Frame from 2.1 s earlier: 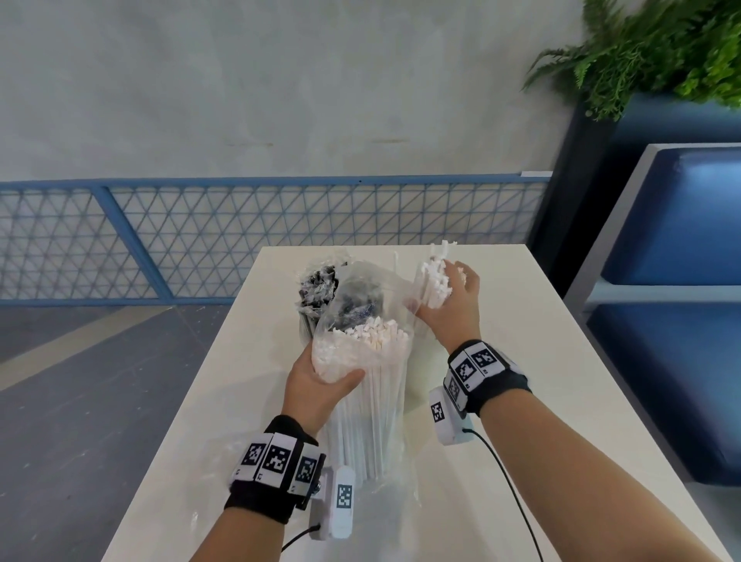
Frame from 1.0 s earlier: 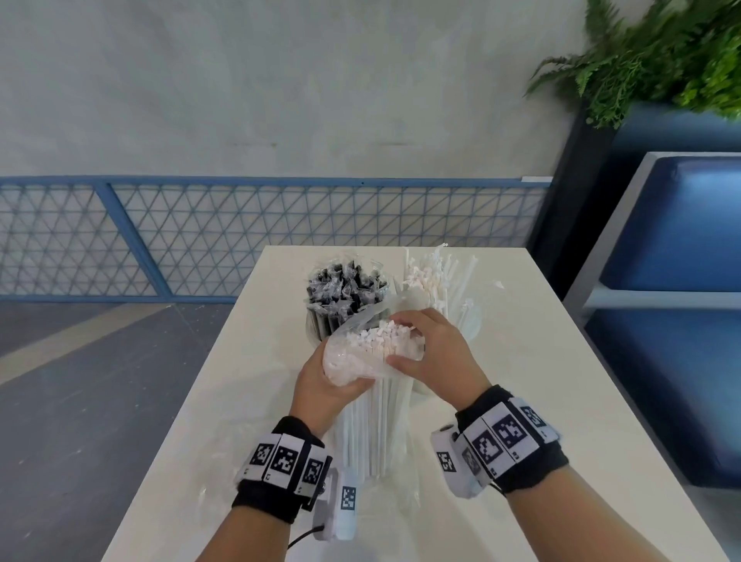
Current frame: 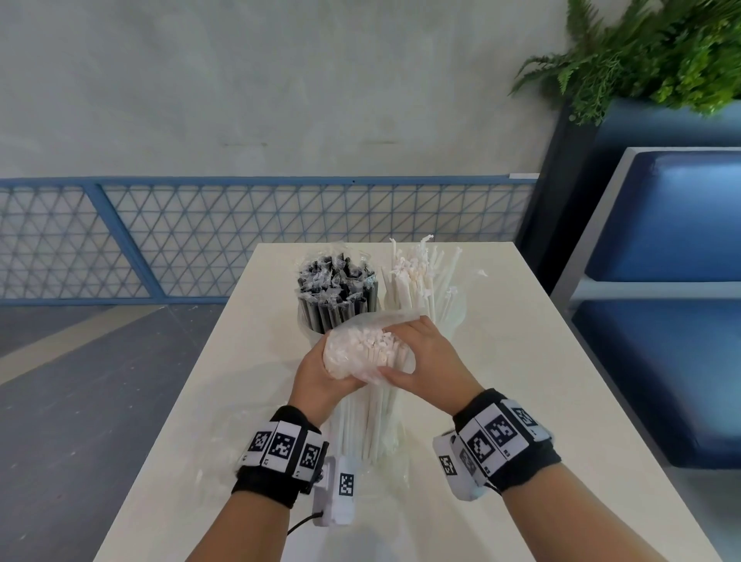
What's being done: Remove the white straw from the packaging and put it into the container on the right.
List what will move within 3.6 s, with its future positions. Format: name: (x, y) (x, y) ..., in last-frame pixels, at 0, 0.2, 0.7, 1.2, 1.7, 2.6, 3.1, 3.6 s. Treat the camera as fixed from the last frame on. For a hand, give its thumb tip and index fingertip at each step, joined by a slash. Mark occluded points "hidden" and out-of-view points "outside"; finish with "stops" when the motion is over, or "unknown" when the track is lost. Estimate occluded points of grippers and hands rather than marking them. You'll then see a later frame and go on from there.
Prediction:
clear plastic straw bag: (369, 394) (368, 395) (368, 392) (363, 379) (365, 377) (367, 375) (374, 366) (371, 364)
second bunch of white straws: hidden hidden (396, 355) (423, 300) (412, 316) (512, 258) (462, 241) (433, 272)
left hand: (377, 381)/(358, 336) (376, 380)/(358, 338) (380, 373)/(363, 335) (375, 367)/(358, 325) (376, 359)/(359, 325) (370, 353)/(349, 318) (376, 356)/(358, 316) (373, 353)/(352, 314)
right hand: (371, 367)/(374, 326) (375, 365)/(378, 323) (364, 358)/(388, 340) (414, 251)/(428, 254) (387, 329)/(389, 301) (498, 235)/(506, 219) (440, 241)/(454, 234) (421, 263)/(429, 252)

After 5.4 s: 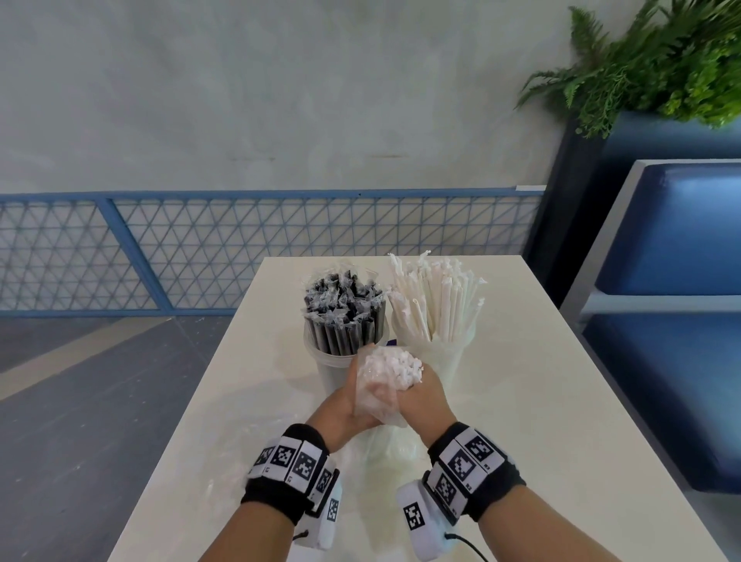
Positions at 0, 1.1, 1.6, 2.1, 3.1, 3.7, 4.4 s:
clear plastic straw bag: (382, 426) (374, 430) (390, 402) (389, 405) (369, 375) (363, 367) (350, 421)
third bunch of white straws: (389, 382) (426, 347) (430, 339) (441, 326) (460, 247) (432, 286) (430, 290)
left hand: (393, 419)/(376, 368) (355, 396)/(359, 400) (420, 418)/(398, 343) (410, 419)/(390, 355) (351, 382)/(334, 348) (352, 377)/(333, 347) (307, 382)/(287, 375)
right hand: (371, 382)/(382, 368) (419, 296)/(445, 294) (421, 296)/(425, 290) (405, 321)/(415, 310) (432, 243)/(451, 226) (411, 311)/(425, 290) (422, 426)/(420, 395)

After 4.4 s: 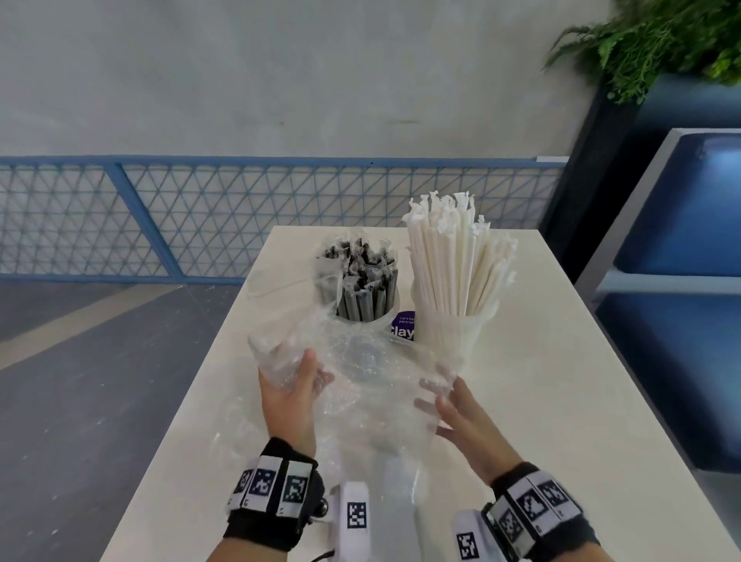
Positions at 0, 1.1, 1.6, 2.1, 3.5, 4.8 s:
clear plastic straw bag: (359, 388) (347, 441) (350, 441) (373, 441) (429, 411) (429, 411)
left hand: (317, 348)/(296, 342) (281, 401)/(304, 387) (293, 409)/(270, 370) (370, 454)/(355, 407) (482, 296)/(415, 235) (484, 296)/(455, 231)
right hand: (432, 396)/(430, 366) (379, 463)/(380, 399) (376, 471)/(392, 421) (393, 457)/(397, 415) (465, 287)/(499, 238) (463, 254)/(468, 218)

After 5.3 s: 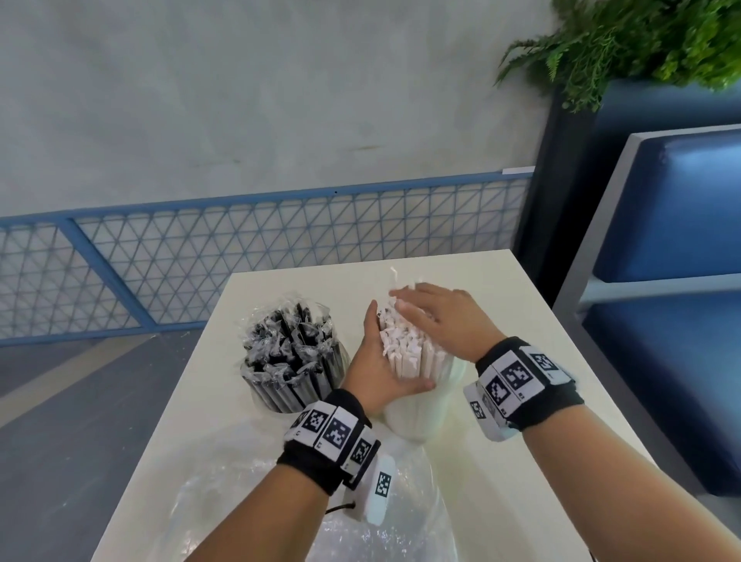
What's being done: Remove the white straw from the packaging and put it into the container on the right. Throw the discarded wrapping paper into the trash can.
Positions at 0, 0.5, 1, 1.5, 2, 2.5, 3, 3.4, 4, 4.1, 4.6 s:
clear plastic straw bag: (388, 521) (388, 521) (388, 521) (388, 521) (388, 521) outside outside outside outside outside hidden
empty clear plastic bag: (214, 481) (214, 481) (214, 481) (214, 481) (214, 481) (214, 481) outside outside outside outside hidden
left hand: (437, 384)/(374, 300) (439, 390)/(395, 311) (443, 338)/(406, 284) (431, 365)/(369, 293) (310, 499)/(303, 447) (282, 537)/(256, 483) outside/(183, 538) outside/(210, 533) (322, 541)/(312, 514) (351, 523)/(342, 501) unknown
right hand: (396, 305)/(390, 286) (421, 346)/(432, 279) (418, 321)/(427, 278) (435, 327)/(446, 288) (331, 493)/(331, 447) (313, 527)/(309, 528) (279, 502)/(283, 528) (289, 523)/(271, 503) (441, 483)/(417, 460) (452, 526)/(443, 479) unknown

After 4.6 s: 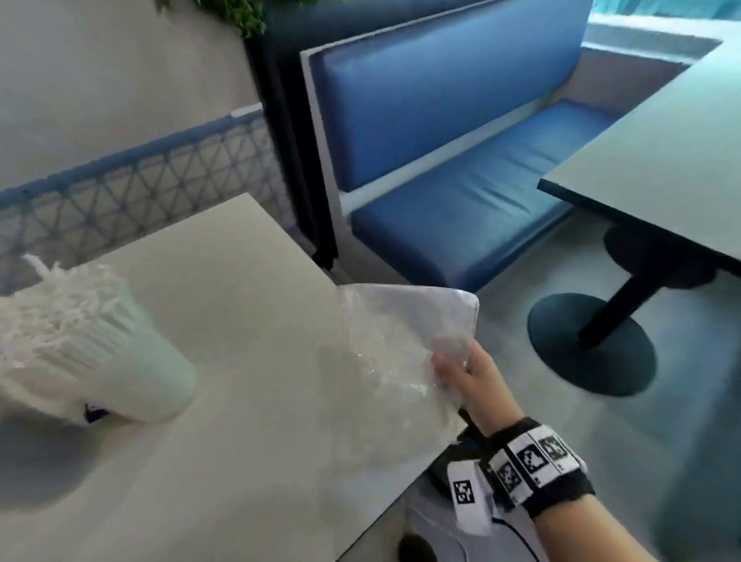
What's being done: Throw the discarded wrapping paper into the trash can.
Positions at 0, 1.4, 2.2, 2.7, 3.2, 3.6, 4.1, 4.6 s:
clear container for white straws: (104, 353) (104, 353) (104, 353) (104, 353) (104, 353) (104, 353) (69, 292) (79, 278)

